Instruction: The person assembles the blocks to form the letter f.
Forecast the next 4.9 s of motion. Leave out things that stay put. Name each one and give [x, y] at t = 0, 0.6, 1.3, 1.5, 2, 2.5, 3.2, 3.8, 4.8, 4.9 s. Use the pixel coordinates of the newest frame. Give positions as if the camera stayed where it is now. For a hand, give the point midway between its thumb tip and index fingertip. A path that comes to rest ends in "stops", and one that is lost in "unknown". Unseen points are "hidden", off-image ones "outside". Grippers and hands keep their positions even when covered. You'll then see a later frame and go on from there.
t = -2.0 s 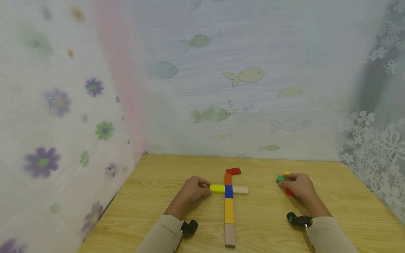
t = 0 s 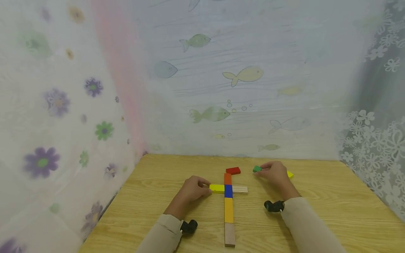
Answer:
small green block: [257, 169] [250, 169] [245, 170] stops
right hand: [256, 171] [250, 171] [245, 172] [245, 172] [244, 171] [244, 171] [244, 171] [244, 170] [267, 163] [272, 162]

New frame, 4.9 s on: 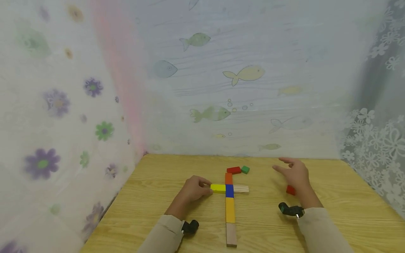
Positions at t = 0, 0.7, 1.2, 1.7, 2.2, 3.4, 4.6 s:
small yellow block: [289, 173] [289, 173] [289, 173] [289, 173] [289, 173] [289, 171] [277, 165]
right hand: [273, 162] [288, 170] [290, 175] [289, 175] [289, 176] [289, 172] [277, 167]

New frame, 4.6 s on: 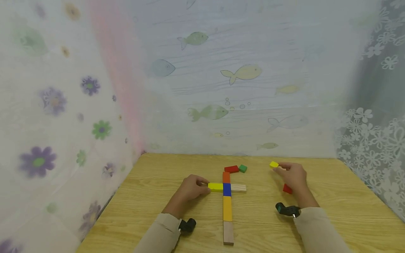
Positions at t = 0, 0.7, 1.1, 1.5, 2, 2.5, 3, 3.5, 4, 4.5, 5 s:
small yellow block: [274, 164] [263, 165] [260, 163] [255, 161] [254, 165] [251, 169] [250, 171] stops
right hand: [274, 166] [263, 167] [259, 166] [254, 164] [253, 168] [251, 173] [250, 174] stops

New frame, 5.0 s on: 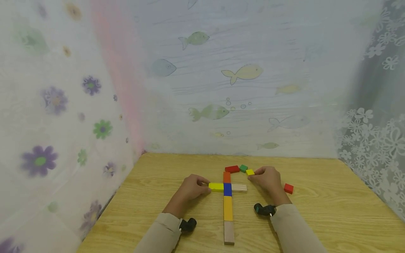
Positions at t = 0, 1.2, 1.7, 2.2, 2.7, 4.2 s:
right hand: [250, 177] [251, 176] [251, 176] [256, 172] [274, 172] [285, 185]

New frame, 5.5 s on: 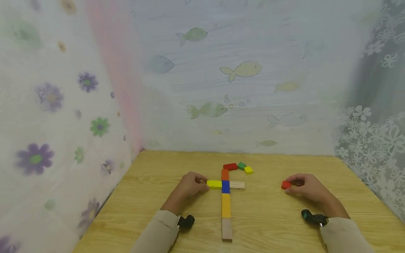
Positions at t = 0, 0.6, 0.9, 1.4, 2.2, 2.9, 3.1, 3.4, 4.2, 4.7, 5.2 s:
small red block: [286, 185] [285, 183] [284, 181] [272, 174] [261, 168] [254, 177] stops
right hand: [283, 185] [281, 184] [280, 180] [270, 175] [258, 168] [251, 177] stops

